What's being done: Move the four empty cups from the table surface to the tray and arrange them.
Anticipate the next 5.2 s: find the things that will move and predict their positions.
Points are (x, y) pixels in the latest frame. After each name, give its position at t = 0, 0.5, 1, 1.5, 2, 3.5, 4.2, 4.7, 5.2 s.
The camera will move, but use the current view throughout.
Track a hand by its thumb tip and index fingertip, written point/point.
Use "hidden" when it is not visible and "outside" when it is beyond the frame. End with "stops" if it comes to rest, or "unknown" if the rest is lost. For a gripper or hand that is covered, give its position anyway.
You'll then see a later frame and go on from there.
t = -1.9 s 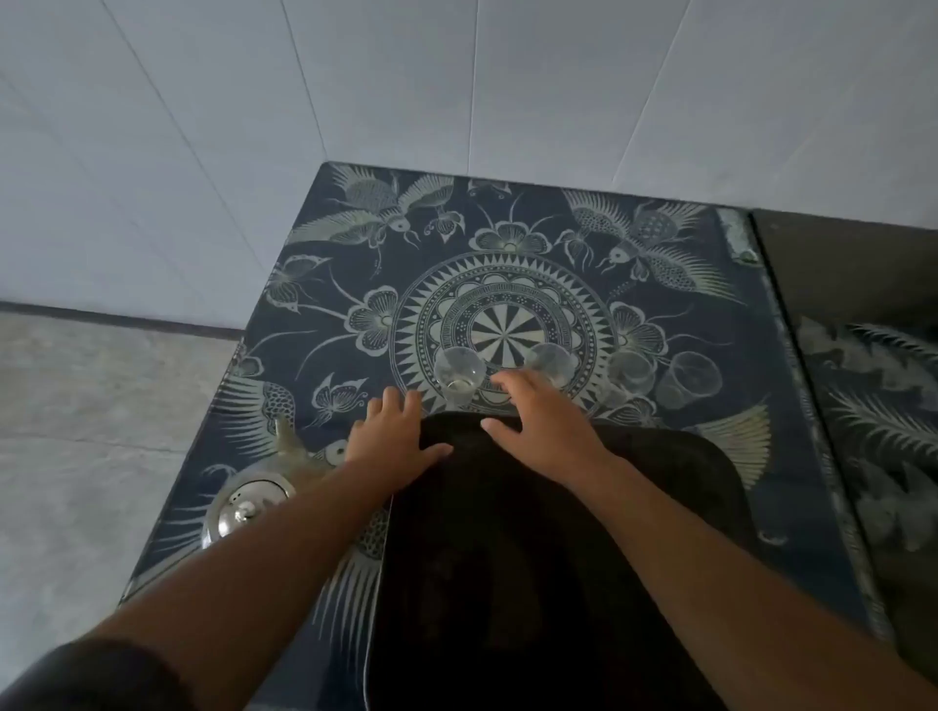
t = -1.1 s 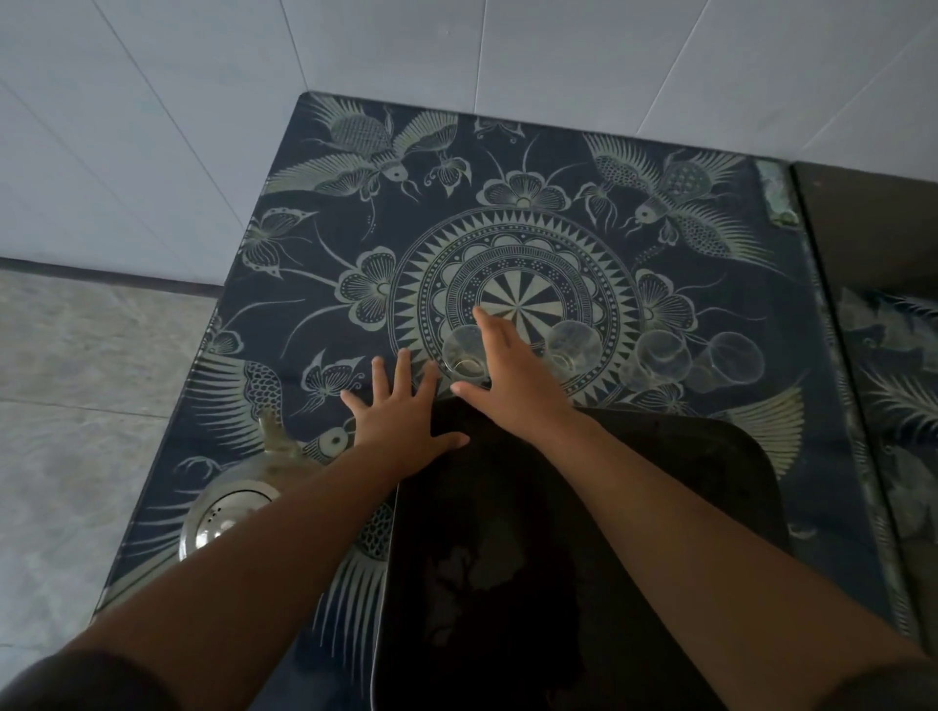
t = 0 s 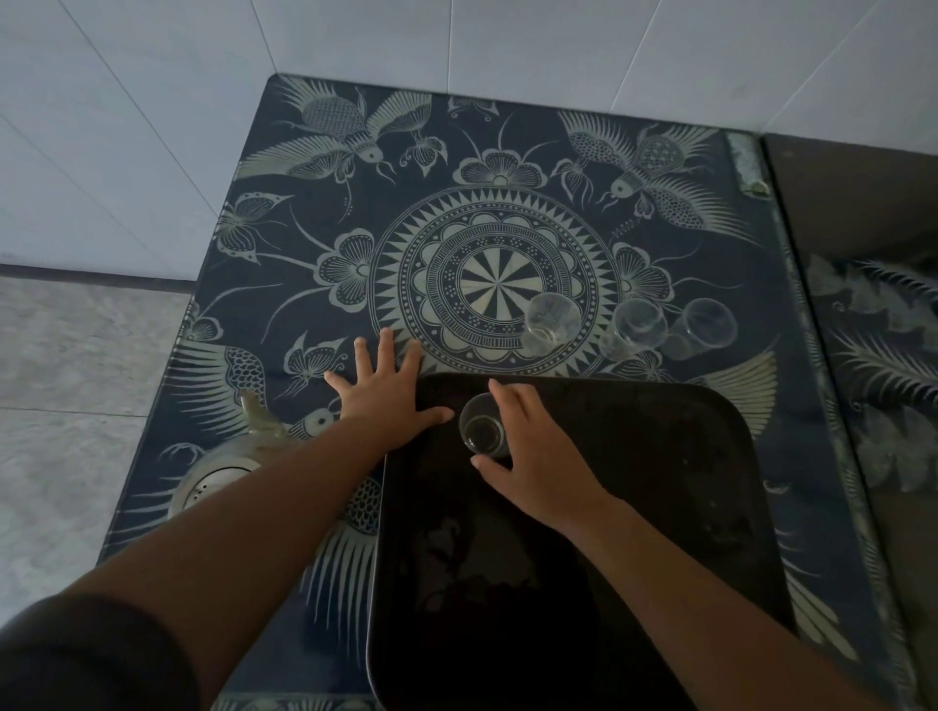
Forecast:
clear plastic cup: (482, 427) (471, 443) stops
clear plastic cup: (550, 323) (550, 323) (550, 323) (550, 323) (546, 319) (567, 447) stops
clear plastic cup: (635, 328) (635, 328) (635, 328) (635, 328) (635, 328) (635, 328) (635, 328) (631, 321) (651, 379)
right hand: (470, 453)/(492, 375) (454, 479)/(478, 385) (509, 378)/(522, 337) (521, 323)/(570, 266) (525, 325)/(558, 284) (562, 438)/(584, 378) (611, 329)/(650, 272) (613, 331)/(647, 281) (637, 389)/(664, 330)

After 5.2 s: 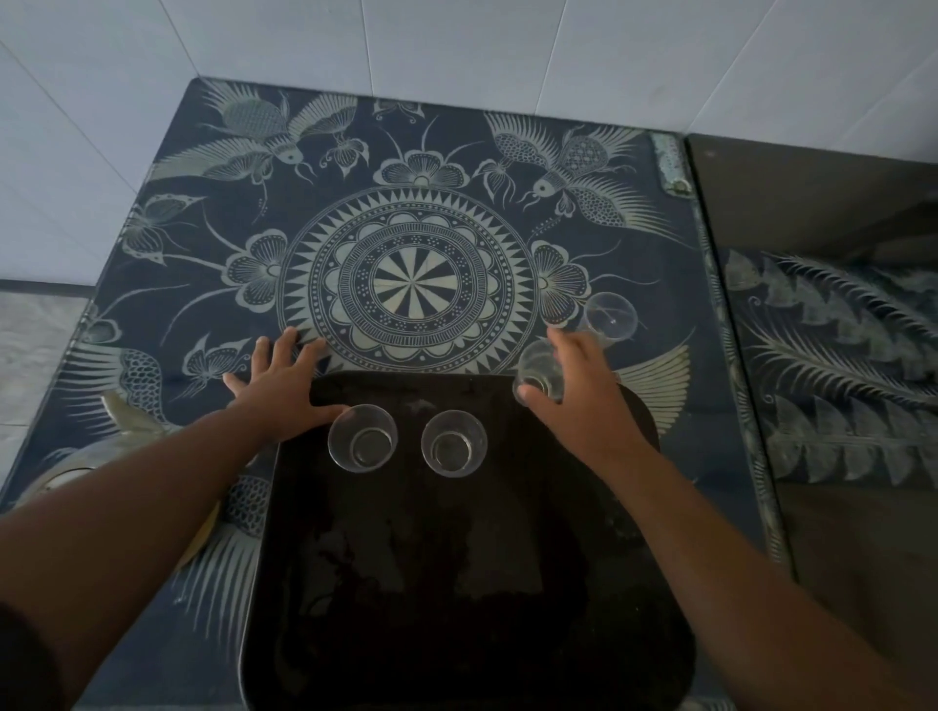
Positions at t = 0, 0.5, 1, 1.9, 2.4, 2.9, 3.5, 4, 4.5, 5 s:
clear plastic cup: (539, 372) (534, 435) (530, 451) (540, 452) stops
clear plastic cup: (605, 321) (605, 321) (605, 321) (605, 321) (602, 321) (611, 312) (609, 424) (610, 448) (613, 448) (610, 457)
left hand: (352, 411)/(323, 339) (353, 411)/(322, 338) (354, 412)/(322, 338) (355, 412)/(321, 338) (355, 413)/(322, 338) (354, 412)/(322, 336) (353, 413)/(321, 336) (354, 413)/(322, 336) (353, 413)/(321, 335) (328, 388)/(317, 370)
right hand: (523, 382)/(553, 323) (516, 451)/(539, 381) (513, 466)/(538, 398) (579, 353)/(604, 303) (588, 331)/(619, 288) (597, 322)/(627, 281) (592, 442)/(621, 382) (594, 471)/(625, 407) (590, 477)/(637, 403) (562, 450)/(599, 382)

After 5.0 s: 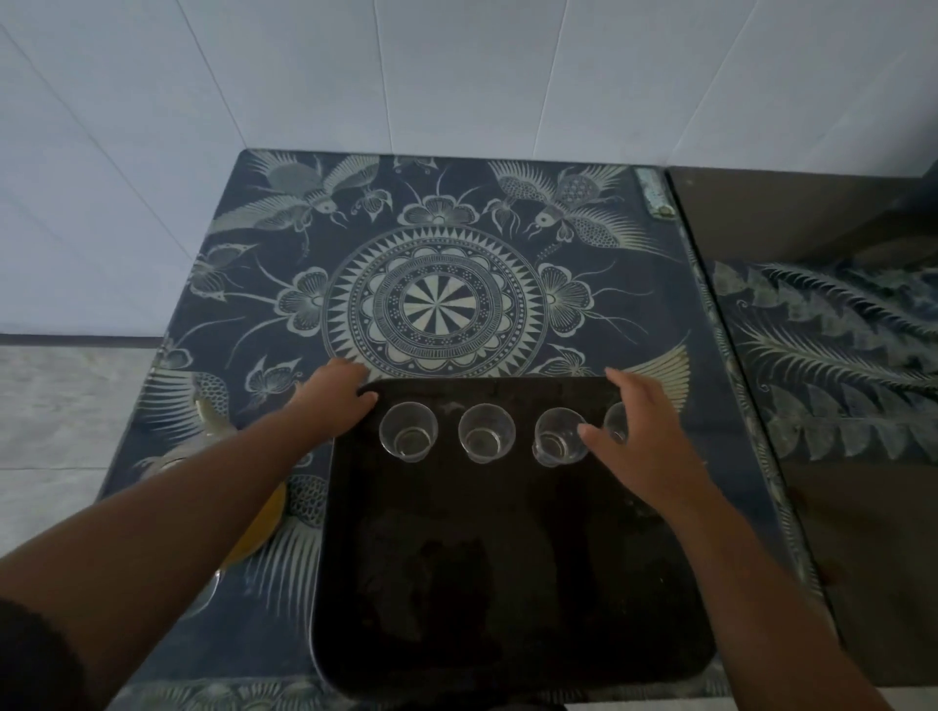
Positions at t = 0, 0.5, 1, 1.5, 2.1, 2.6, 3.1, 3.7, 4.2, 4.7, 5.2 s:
clear plastic cup: (409, 432) (409, 432) (419, 427) (420, 447) (422, 451) (427, 452) (424, 457) stops
clear plastic cup: (487, 434) (487, 434) (476, 438) (465, 496) (413, 568) (409, 578) (409, 586) (426, 587) stops
clear plastic cup: (616, 424) (616, 424) (616, 424) (616, 424) (616, 424) (616, 424) (616, 424) (616, 424) (636, 433) (625, 430) (620, 442)
left hand: (374, 394)/(362, 381) (429, 454)/(401, 383) (434, 452)/(412, 384) (426, 474)/(417, 399) (429, 484)/(419, 414) (431, 487)/(422, 410) (430, 499)/(418, 410) (453, 476)/(453, 403) (567, 462)/(544, 388) (581, 463)/(551, 401) (572, 460)/(548, 397)
right hand: (581, 427)/(608, 368) (467, 461)/(480, 384) (470, 461)/(470, 393) (453, 525)/(459, 448) (392, 602)/(410, 513) (390, 608)/(409, 514) (383, 621)/(411, 519) (449, 546)/(470, 487) (626, 459)/(641, 408) (614, 447)/(634, 386) (612, 460)/(628, 407)

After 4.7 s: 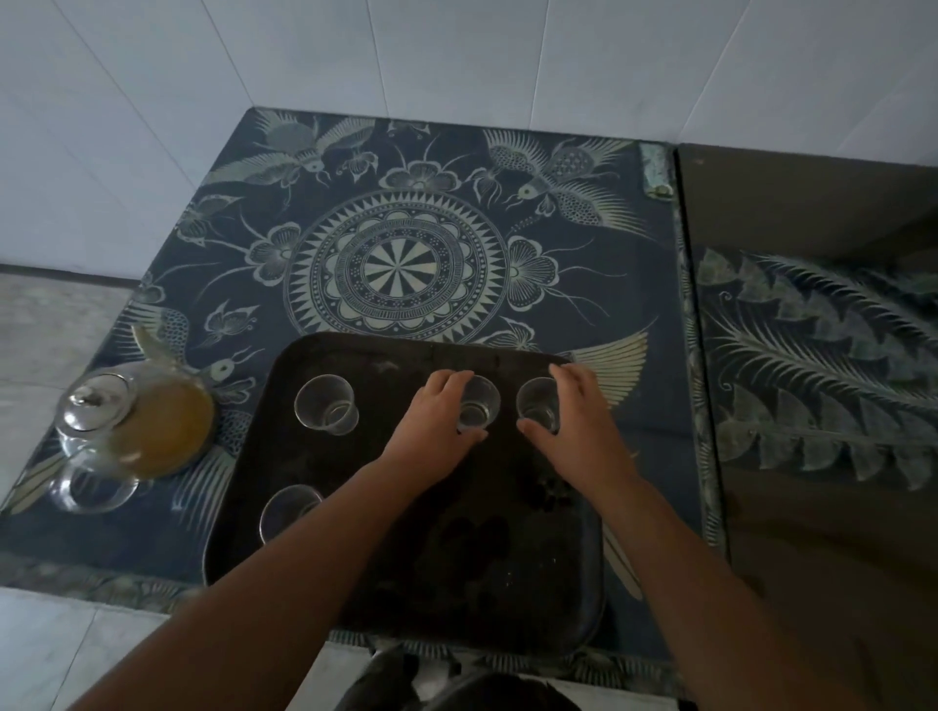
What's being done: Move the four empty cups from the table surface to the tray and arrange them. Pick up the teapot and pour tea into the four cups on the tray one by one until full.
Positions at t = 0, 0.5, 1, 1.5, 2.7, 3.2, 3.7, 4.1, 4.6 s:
clear plastic cup: (478, 402) (477, 405) (476, 417) (475, 420) (463, 419) stops
clear plastic cup: (539, 405) (534, 417) (488, 489) (436, 526) stops
left hand: (484, 431)/(467, 367) (476, 426)/(466, 362) (466, 441)/(474, 376) (463, 445)/(478, 379) (424, 437)/(420, 361) (237, 409)/(237, 354) (72, 381)/(79, 333) (86, 370)/(105, 344) (134, 361)/(157, 358)
right hand: (520, 419)/(556, 361) (517, 432)/(547, 382) (468, 504)/(500, 447) (412, 547)/(446, 480) (411, 486)/(439, 435) (268, 407)/(290, 353) (95, 432)/(132, 378) (87, 458)/(113, 446) (72, 426)/(175, 419)

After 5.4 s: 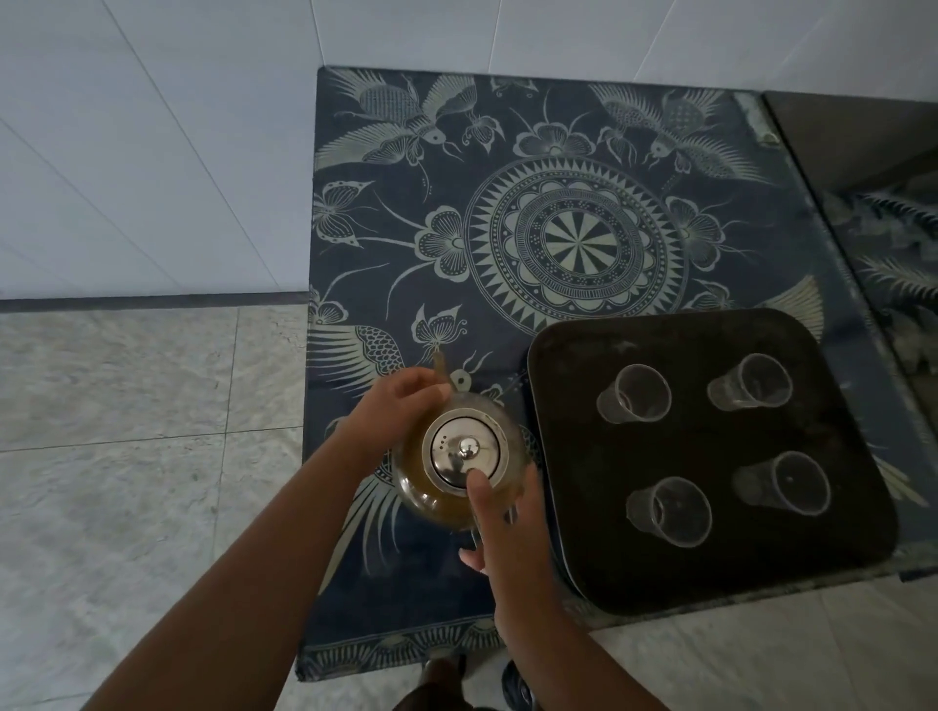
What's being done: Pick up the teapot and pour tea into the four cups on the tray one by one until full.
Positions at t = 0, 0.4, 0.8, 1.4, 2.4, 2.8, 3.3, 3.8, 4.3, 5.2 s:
glass teapot with metal lid: (459, 460) (462, 460) (481, 462) (642, 467) (918, 627) (852, 658) (822, 667) (814, 661) (819, 658) (827, 657)
left hand: (445, 391)/(452, 394) (438, 391)/(453, 391) (448, 392)/(467, 387) (627, 408)/(587, 360) (870, 555)/(821, 494) (797, 591)/(784, 561) (771, 589)/(777, 589) (764, 583)/(781, 586) (759, 574)/(779, 578) (764, 571)/(792, 577)
right hand: (465, 469)/(503, 445) (473, 470)/(530, 431) (500, 479)/(555, 430) (704, 474)/(714, 394) outside outside (899, 662)/(899, 604) (867, 633)/(877, 589) (861, 617)/(880, 582) (854, 605)/(888, 576)

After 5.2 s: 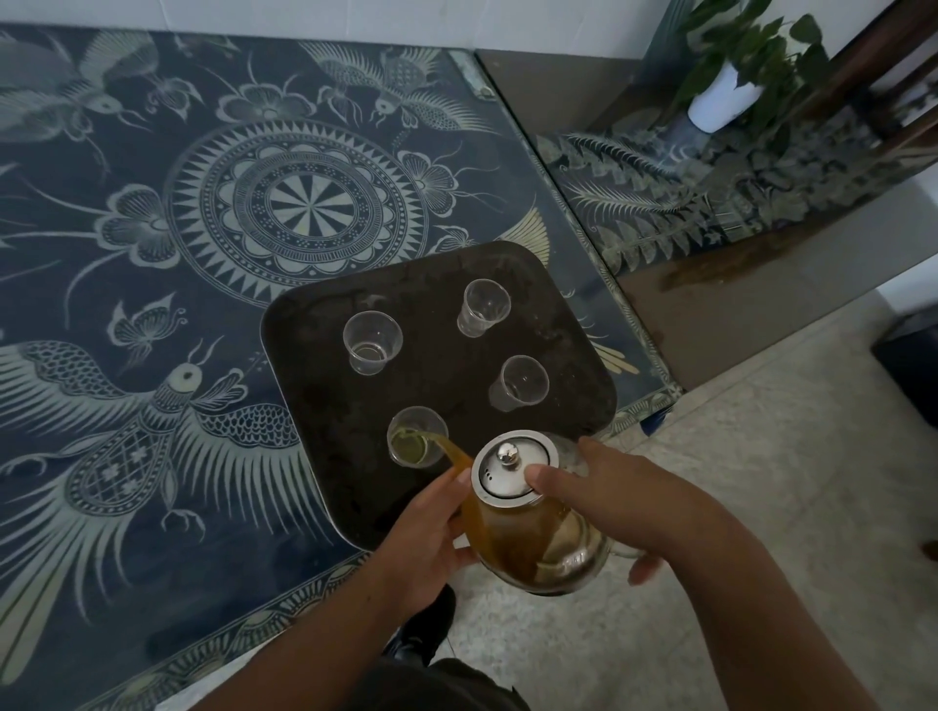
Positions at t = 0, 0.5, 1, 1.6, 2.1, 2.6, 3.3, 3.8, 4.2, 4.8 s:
glass teapot with metal lid: (533, 513) (537, 517) (535, 515) (533, 514) (531, 511) (531, 509) (530, 509) (548, 499) (619, 478) (653, 460)
left hand: (478, 463)/(503, 459) (481, 469)/(505, 465) (478, 468)/(503, 462) (477, 471)/(503, 466) (475, 465)/(502, 462) (475, 466)/(501, 461) (478, 459)/(495, 456) (491, 448)/(510, 441) (571, 433)/(572, 418) (596, 425)/(599, 413)
right hand: (518, 462)/(567, 432) (519, 464)/(568, 433) (517, 464)/(567, 434) (513, 462)/(570, 429) (514, 460)/(575, 424) (515, 457)/(577, 418) (533, 460)/(580, 425) (569, 458)/(593, 424) (653, 446)/(648, 409) (693, 424)/(666, 400)

